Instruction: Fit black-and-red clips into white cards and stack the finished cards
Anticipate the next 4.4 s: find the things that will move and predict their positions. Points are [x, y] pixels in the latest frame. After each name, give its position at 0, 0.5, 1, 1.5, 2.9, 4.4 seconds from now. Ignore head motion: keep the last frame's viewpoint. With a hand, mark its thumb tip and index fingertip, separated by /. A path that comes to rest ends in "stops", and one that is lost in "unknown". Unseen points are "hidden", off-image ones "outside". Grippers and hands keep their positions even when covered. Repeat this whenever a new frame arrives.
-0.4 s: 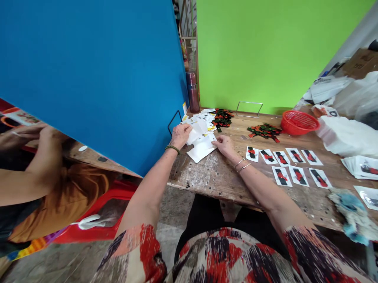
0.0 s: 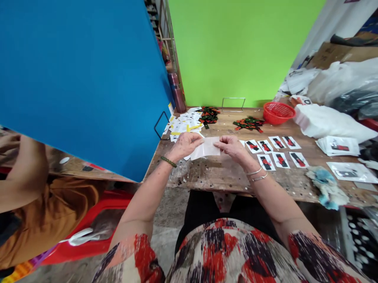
white packaging sleeve: [206, 147] [228, 159] [224, 159] [220, 155] [232, 158] [232, 145]
left hand: [204, 141]/[204, 143] [229, 160]/[226, 160] [225, 160]/[222, 160] [216, 162]/[218, 163] [222, 149]/[219, 147] [237, 137]/[238, 140]
right hand: [213, 143]/[220, 147] [224, 161]/[230, 164] [221, 164]/[224, 166] [223, 163]/[221, 164] [234, 158]/[236, 157] [245, 142]/[243, 141]

